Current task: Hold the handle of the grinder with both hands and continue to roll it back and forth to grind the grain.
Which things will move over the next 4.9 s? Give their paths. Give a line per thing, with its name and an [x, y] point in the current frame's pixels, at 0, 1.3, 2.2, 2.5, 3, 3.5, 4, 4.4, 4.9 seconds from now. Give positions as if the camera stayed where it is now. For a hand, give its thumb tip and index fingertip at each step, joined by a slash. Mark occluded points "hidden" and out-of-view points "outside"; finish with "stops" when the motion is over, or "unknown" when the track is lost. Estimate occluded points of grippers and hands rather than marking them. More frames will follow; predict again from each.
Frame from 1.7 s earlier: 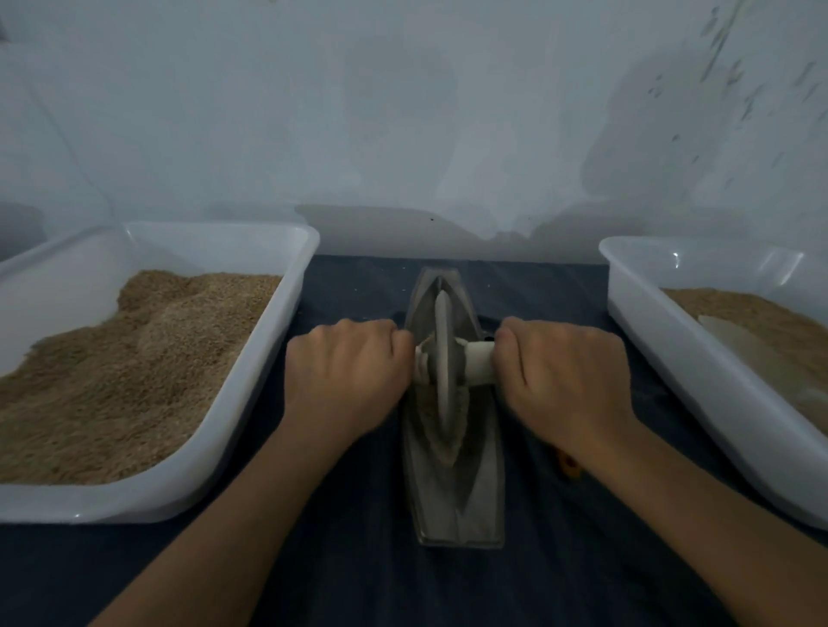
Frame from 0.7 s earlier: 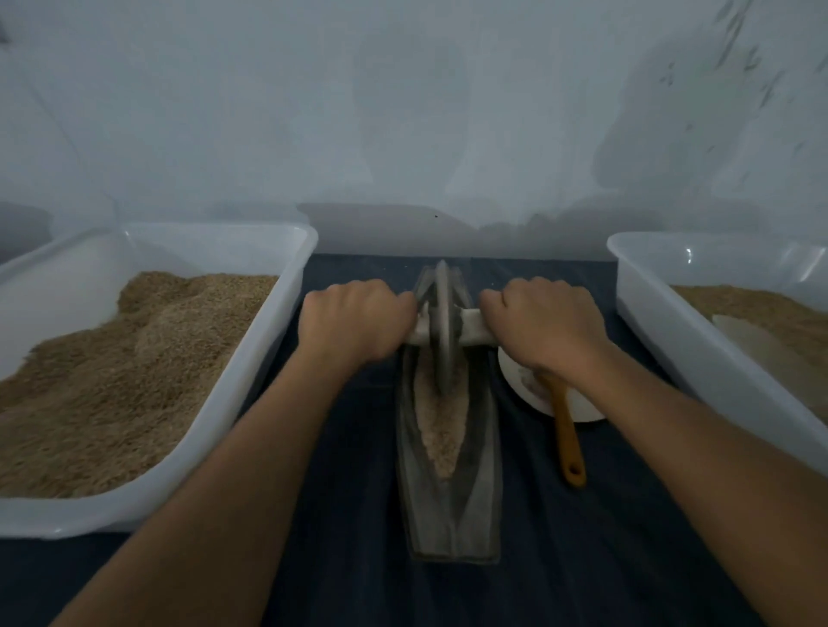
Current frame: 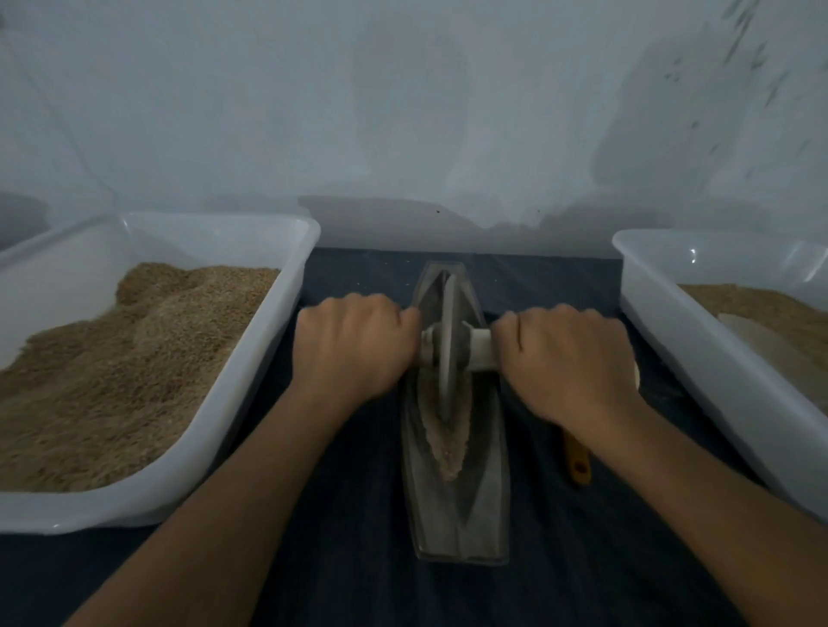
metal grinding wheel with wooden handles: [449, 348] [448, 314] [449, 311] [451, 375] [445, 314] [440, 378] [446, 316] [452, 385] [445, 325]
left hand: [395, 301]/[381, 334] [397, 279]/[384, 307] [394, 281]/[382, 304] [388, 337]/[379, 367] [389, 283]/[380, 307] [377, 345]/[373, 376] [393, 283]/[384, 305] [380, 345]/[373, 381] [384, 301]/[381, 314]
right hand: [513, 308]/[532, 359] [502, 273]/[515, 310] [498, 271]/[513, 308] [523, 340]/[536, 381] [500, 270]/[513, 305] [516, 344]/[531, 375] [501, 278]/[521, 318] [527, 354]/[540, 386] [505, 286]/[527, 336]

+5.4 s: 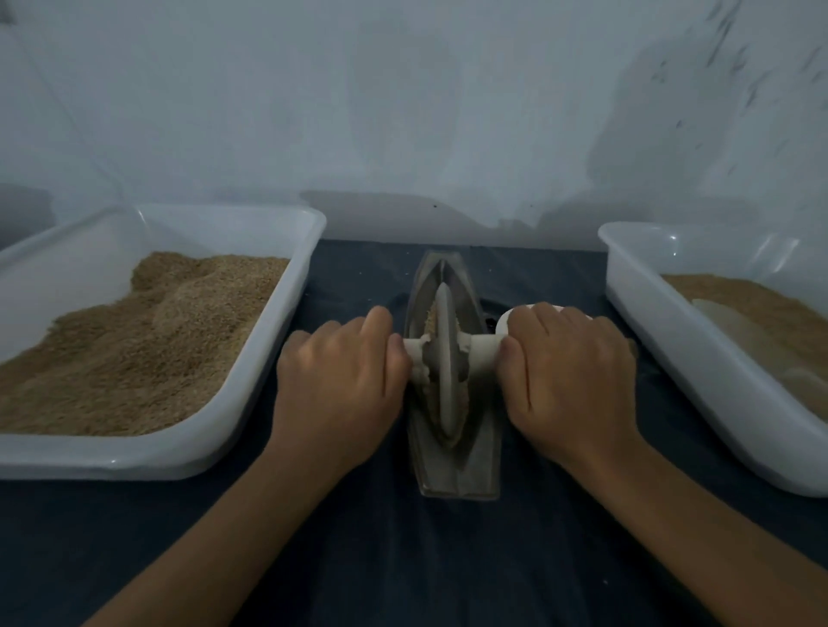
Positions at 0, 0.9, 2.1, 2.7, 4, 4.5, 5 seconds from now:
metal grinding wheel with wooden handles: [446, 358] [444, 350] [450, 339] [453, 333] [440, 343] [449, 316] [443, 336]
left hand: [385, 328]/[376, 362] [384, 324]/[372, 357] [386, 306]/[382, 335] [395, 300]/[385, 330] [383, 313]/[375, 346] [382, 292]/[388, 310] [393, 306]/[379, 334]
right hand: [513, 329]/[524, 354] [510, 315]/[525, 350] [515, 306]/[525, 349] [513, 301]/[526, 344] [507, 307]/[522, 345] [504, 283]/[517, 331] [505, 303]/[520, 341]

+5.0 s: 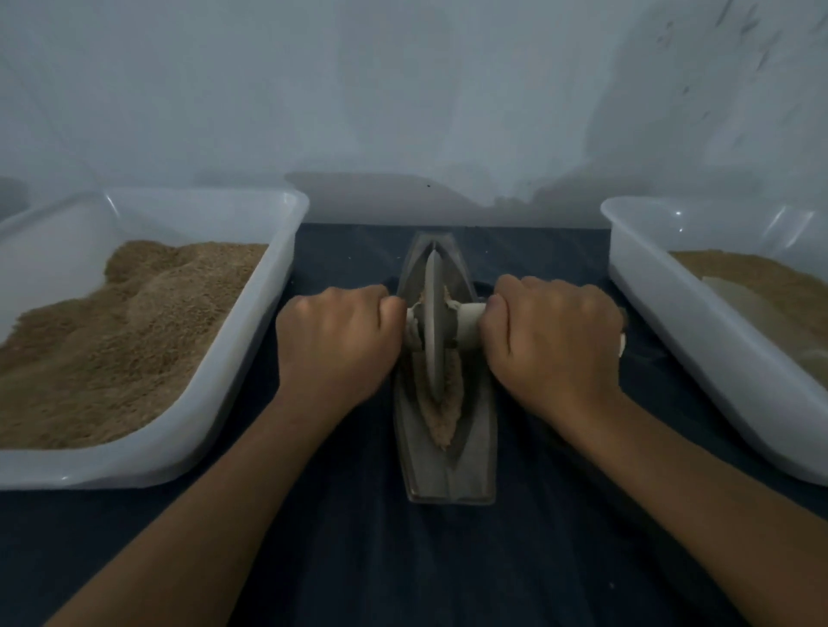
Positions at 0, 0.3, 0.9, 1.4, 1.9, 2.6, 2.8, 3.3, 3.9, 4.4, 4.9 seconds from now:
metal grinding wheel with wooden handles: [435, 324] [438, 280] [450, 351] [441, 270] [433, 297] [438, 295] [432, 272] [440, 303] [437, 340] [432, 297] [443, 277]
left hand: [380, 293]/[367, 324] [386, 248]/[371, 274] [379, 320]/[370, 355] [392, 231]/[378, 251] [397, 256]/[387, 274] [391, 260]/[381, 279] [390, 237]/[383, 255] [395, 285]/[378, 314] [380, 318]/[379, 342] [393, 267]/[378, 303] [400, 240]/[390, 264]
right hand: [502, 287]/[518, 328] [489, 244]/[509, 285] [517, 326]/[529, 356] [498, 237]/[506, 265] [484, 261]/[495, 306] [483, 253]/[497, 297] [483, 248]/[487, 271] [488, 277]/[491, 311] [494, 300]/[495, 330] [468, 257]/[478, 292] [481, 240]/[481, 276]

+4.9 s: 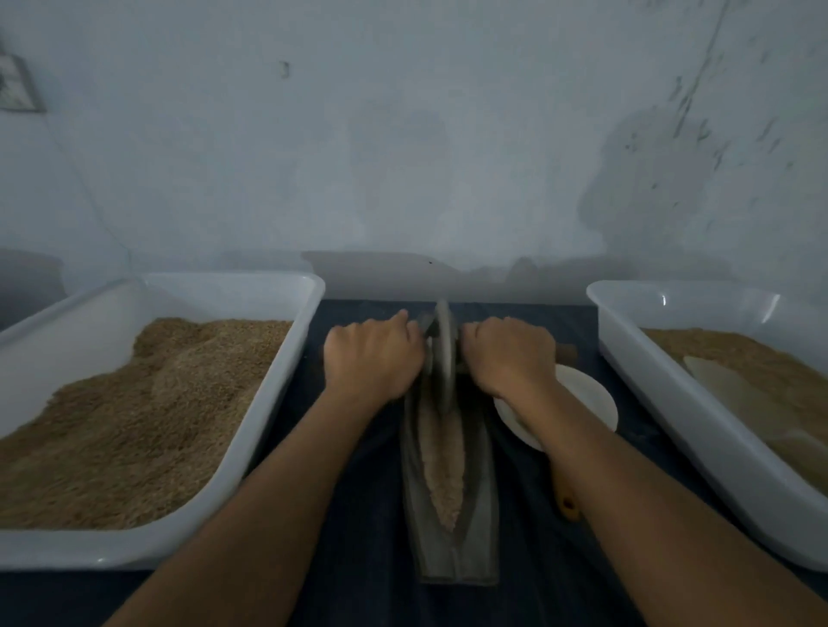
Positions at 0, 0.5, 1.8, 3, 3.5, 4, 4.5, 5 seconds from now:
metal grinding wheel with wooden handles: [445, 356] [446, 418] [442, 397] [442, 359] [452, 424] [443, 370] [444, 362] [441, 421]
left hand: [406, 323]/[397, 343] [388, 397]/[391, 408] [405, 373]/[394, 388] [408, 327]/[398, 333] [394, 403]/[393, 379] [408, 343]/[396, 375] [403, 335]/[392, 362] [388, 401]/[390, 426]
right hand: [479, 323]/[480, 354] [491, 395]/[491, 374] [477, 359]/[473, 367] [477, 332]/[479, 354] [495, 396]/[494, 378] [481, 341]/[483, 369] [478, 339]/[480, 367] [477, 397]/[481, 364]

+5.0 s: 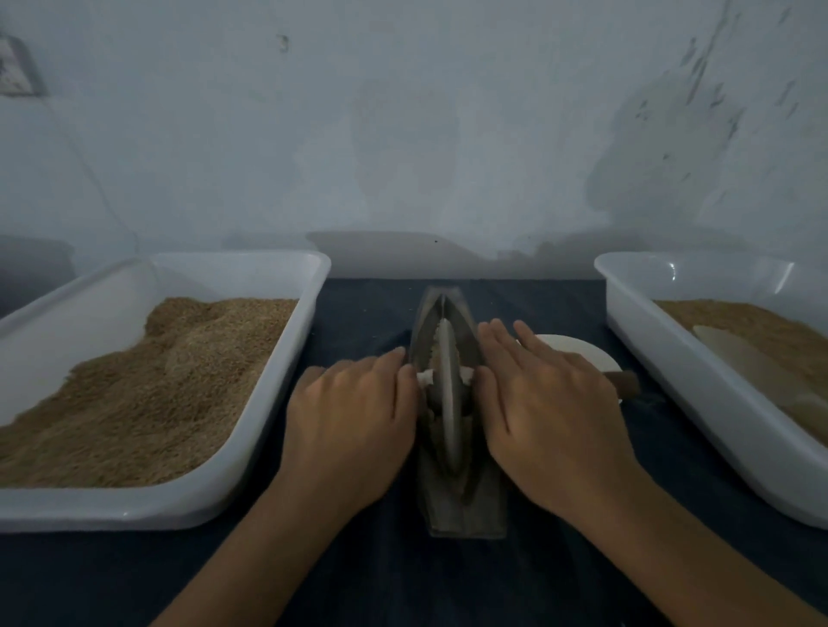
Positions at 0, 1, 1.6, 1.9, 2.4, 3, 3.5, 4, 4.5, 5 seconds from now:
metal grinding wheel with wooden handles: [449, 389] [449, 355] [442, 390] [454, 337] [445, 393] [446, 367] [453, 344] [451, 396] [450, 360] [454, 349]
left hand: [396, 369]/[399, 395] [412, 326]/[405, 334] [398, 370]/[390, 345] [416, 306]/[404, 331] [393, 375]/[387, 346] [397, 343]/[396, 358] [401, 307]/[395, 346] [398, 372]/[399, 345] [399, 331]/[401, 363] [400, 322]/[401, 318]
right hand: [485, 364]/[488, 334] [475, 324]/[480, 308] [477, 361]/[477, 333] [484, 312]/[481, 344] [480, 362]/[478, 337] [476, 333]/[474, 322] [483, 315]/[477, 325] [490, 376]/[479, 337] [478, 330]/[470, 316] [475, 322]/[464, 312]

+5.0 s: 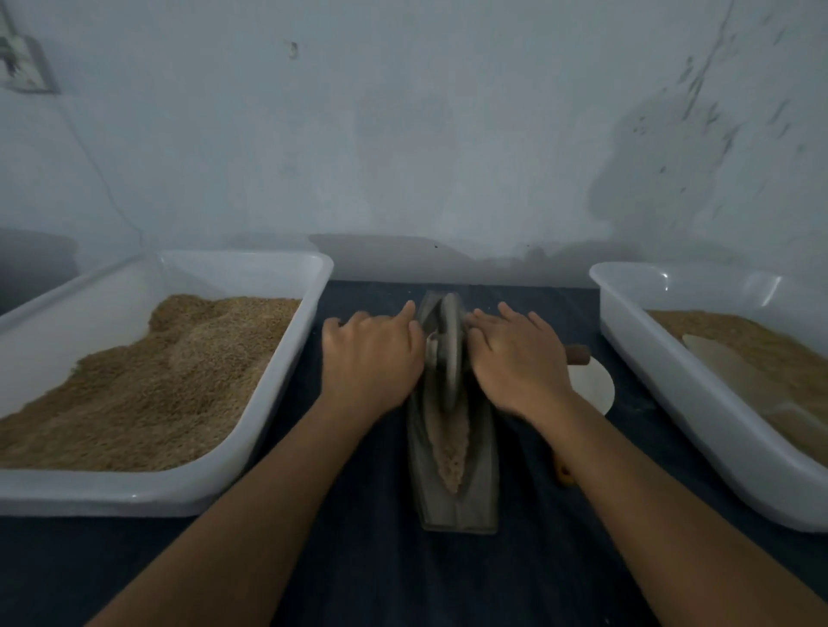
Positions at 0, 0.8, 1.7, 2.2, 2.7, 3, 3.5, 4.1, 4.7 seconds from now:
metal grinding wheel with wooden handles: [452, 350] [449, 344] [440, 338] [444, 387] [447, 326] [445, 383] [445, 327] [448, 377] [450, 373]
left hand: [400, 323]/[401, 319] [405, 314]/[403, 296] [395, 318]/[389, 342] [395, 371]/[390, 360] [404, 302]/[397, 330] [392, 360]/[396, 347] [399, 309]/[394, 332] [402, 356]/[393, 342] [402, 352]/[392, 375]
right hand: [472, 324]/[462, 315] [475, 316]/[474, 326] [467, 305]/[468, 330] [477, 367]/[476, 338] [471, 296]/[478, 336] [472, 362]/[473, 326] [468, 298]/[469, 318] [474, 348]/[453, 325] [472, 343]/[464, 312]

